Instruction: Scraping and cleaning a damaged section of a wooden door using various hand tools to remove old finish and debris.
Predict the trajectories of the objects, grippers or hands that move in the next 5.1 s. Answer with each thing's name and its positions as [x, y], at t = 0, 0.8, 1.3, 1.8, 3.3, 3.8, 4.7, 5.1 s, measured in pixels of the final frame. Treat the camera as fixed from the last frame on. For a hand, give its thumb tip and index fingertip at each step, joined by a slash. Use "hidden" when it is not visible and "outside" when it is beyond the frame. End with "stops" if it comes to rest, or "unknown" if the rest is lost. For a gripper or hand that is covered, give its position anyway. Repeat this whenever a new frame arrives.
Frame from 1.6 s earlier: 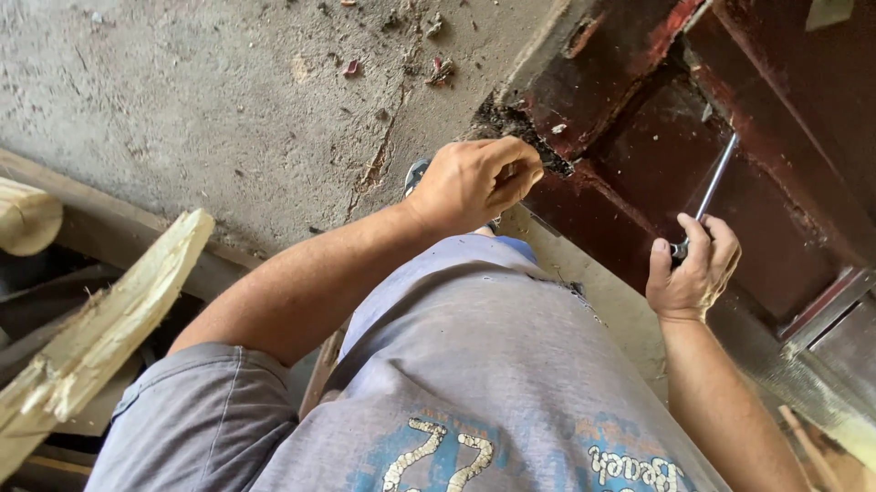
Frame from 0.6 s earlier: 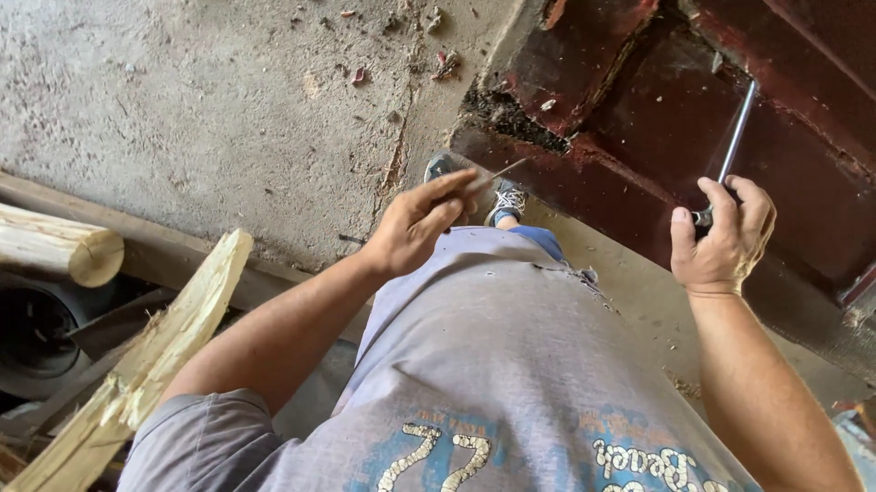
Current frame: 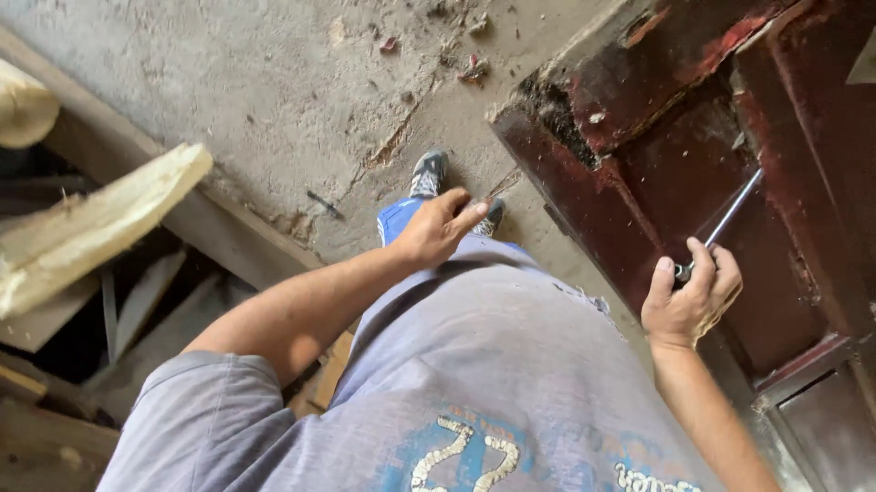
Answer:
small screwdriver with clear handle: [490, 195] [497, 197] [498, 199] [497, 199] [506, 218] [506, 218] [571, 167] [525, 120]
left hand: [485, 202]/[458, 218] [499, 203]/[492, 211] [502, 205]/[495, 212] [500, 207]/[491, 212] [512, 222]/[503, 227] [511, 221]/[499, 227] [574, 178]/[585, 162] [553, 129]/[556, 110]

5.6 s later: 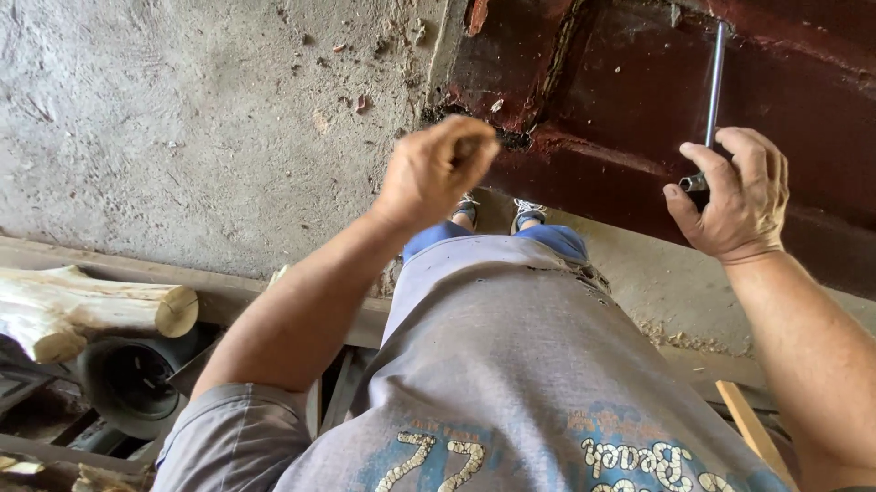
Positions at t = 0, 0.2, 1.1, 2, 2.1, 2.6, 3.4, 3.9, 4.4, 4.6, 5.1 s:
small screwdriver with clear handle: [465, 148] [406, 118] [384, 99] [408, 136] [406, 136] [364, 140] [458, 128] [471, 124] [457, 130] [457, 138] [473, 142]
left hand: [487, 147]/[488, 138] [430, 113]/[425, 120] [419, 98]/[424, 107] [427, 131]/[430, 126] [423, 131]/[429, 126] [390, 135]/[398, 136] [475, 122]/[459, 127] [489, 125]/[470, 124] [481, 130]/[480, 127] [473, 136]/[476, 133] [468, 150]/[480, 141]

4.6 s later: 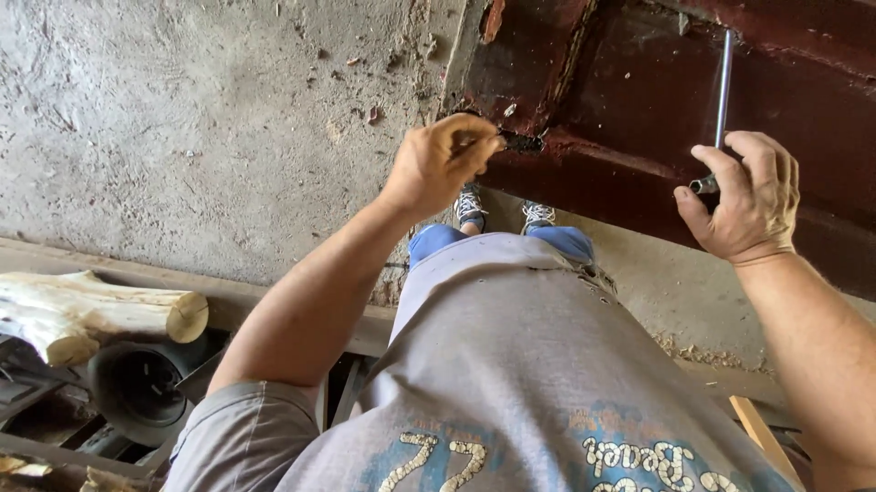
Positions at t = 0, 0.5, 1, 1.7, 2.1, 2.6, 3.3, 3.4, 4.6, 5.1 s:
small screwdriver with clear handle: [472, 139] [487, 143] [516, 182] [517, 185] [563, 176] [545, 199] [582, 208] [574, 212] [345, 234] [393, 223]
metal T-shaped socket wrench with flat blade: [721, 109] [722, 107] [723, 107] [724, 107] [728, 105] [731, 109] [737, 110] [739, 112] [713, 111] [713, 111]
left hand: [488, 137]/[490, 135] [483, 150]/[494, 142] [517, 202]/[499, 205] [518, 205]/[506, 227] [552, 210]/[546, 219] [549, 218]/[543, 246] [584, 235]/[576, 244] [574, 238]/[564, 243] [343, 251]/[348, 249] [391, 243]/[391, 236]
right hand: [680, 189]/[702, 149] [678, 191]/[702, 150] [679, 188]/[702, 148] [681, 190]/[703, 150] [686, 190]/[703, 151] [697, 191]/[715, 157] [708, 196]/[732, 154] [709, 199]/[736, 155] [453, 150]/[457, 113] [580, 155]/[570, 143]

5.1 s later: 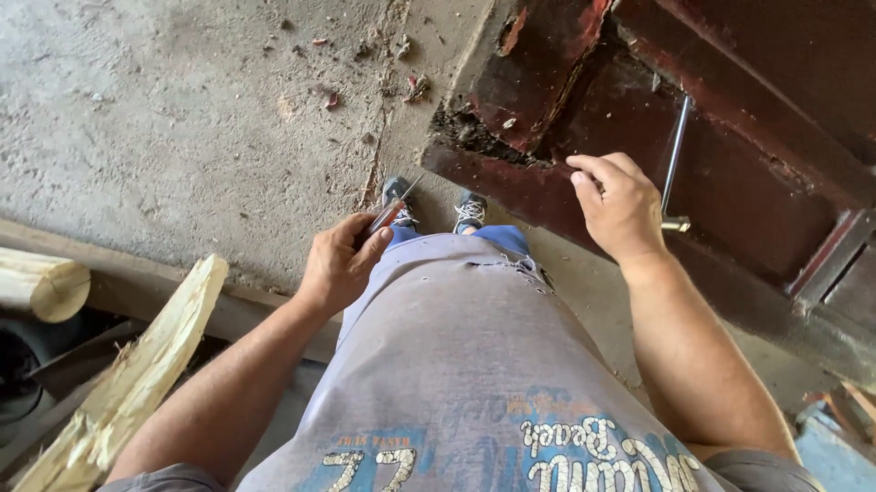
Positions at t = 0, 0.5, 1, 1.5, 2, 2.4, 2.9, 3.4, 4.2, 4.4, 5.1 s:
small screwdriver with clear handle: [390, 212] [498, 207] [496, 54] [503, 146] [505, 190] [495, 196] [524, 190] [564, 203] [530, 219] stops
metal T-shaped socket wrench with flat blade: [673, 161] [673, 161] [673, 161] [673, 161] [673, 161] [673, 161] [685, 152] [673, 167] [691, 28] [694, 36] [701, 32]
left hand: [387, 232]/[384, 224] [487, 226]/[483, 198] [479, 85]/[484, 59] [495, 174]/[485, 143] [500, 215]/[489, 187] [490, 222]/[478, 196] [509, 221]/[505, 189] [547, 228]/[549, 196] [516, 247]/[514, 217] stops
right hand: [574, 175]/[566, 163] [577, 161]/[558, 158] [577, 158]/[563, 155] [587, 150]/[573, 147] [618, 17]/outside [642, 18]/outside [658, 187]/[668, 163] [664, 226]/[669, 216] [737, 48]/[757, 38] [746, 56]/[766, 45] [752, 60]/[768, 53]

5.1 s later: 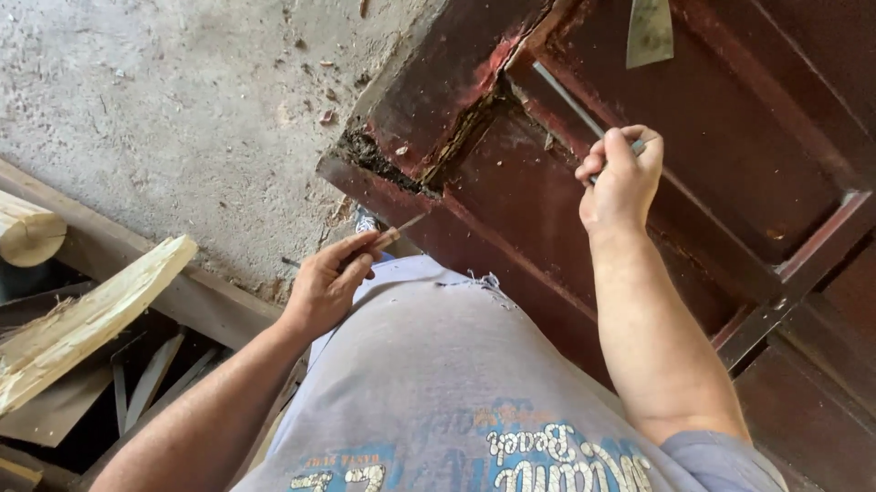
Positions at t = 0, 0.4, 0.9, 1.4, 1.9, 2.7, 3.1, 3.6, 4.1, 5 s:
metal T-shaped socket wrench with flat blade: [576, 108] [568, 116] [563, 111] [552, 108] [551, 100] [539, 71] [550, 97] [569, 65] [561, 100] [515, 116]
left hand: [367, 261]/[376, 236] [366, 263]/[373, 236] [365, 266]/[371, 241] [358, 266]/[365, 241] [367, 260]/[375, 236] [352, 265]/[359, 241] [351, 260]/[356, 234] [355, 260]/[360, 233] [350, 267]/[355, 240] [356, 258]/[365, 232]
right hand: [609, 140]/[624, 135] [603, 139]/[616, 136] [597, 134]/[611, 133] [589, 130]/[605, 128] [590, 126]/[606, 124] [588, 99]/[606, 95] [591, 122]/[606, 119] [608, 104]/[624, 106] [599, 129]/[618, 131] [502, 172]/[506, 178]

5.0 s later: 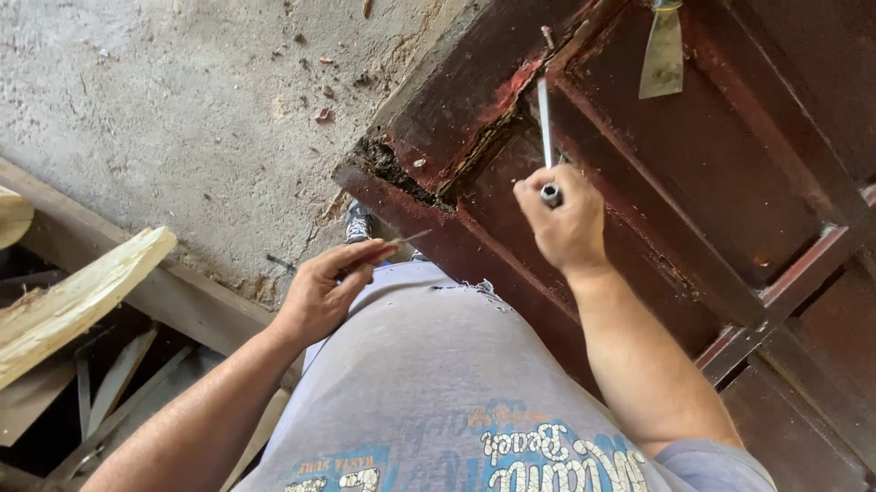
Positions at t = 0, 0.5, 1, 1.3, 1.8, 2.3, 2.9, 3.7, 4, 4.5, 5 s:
small screwdriver with clear handle: [390, 246] [505, 259] [556, 260] stops
metal T-shaped socket wrench with flat blade: [546, 134] [562, 199] [557, 171] [492, 89] outside outside outside outside outside outside outside
left hand: [372, 263]/[383, 237] [521, 265]/[530, 248] [540, 236]/[545, 225] [461, 92]/[475, 98] outside outside outside outside outside outside outside
right hand: [522, 185]/[524, 192] [525, 267]/[534, 238] [511, 256]/[533, 207] [699, 186]/[712, 176] [707, 209]/[726, 204] stops

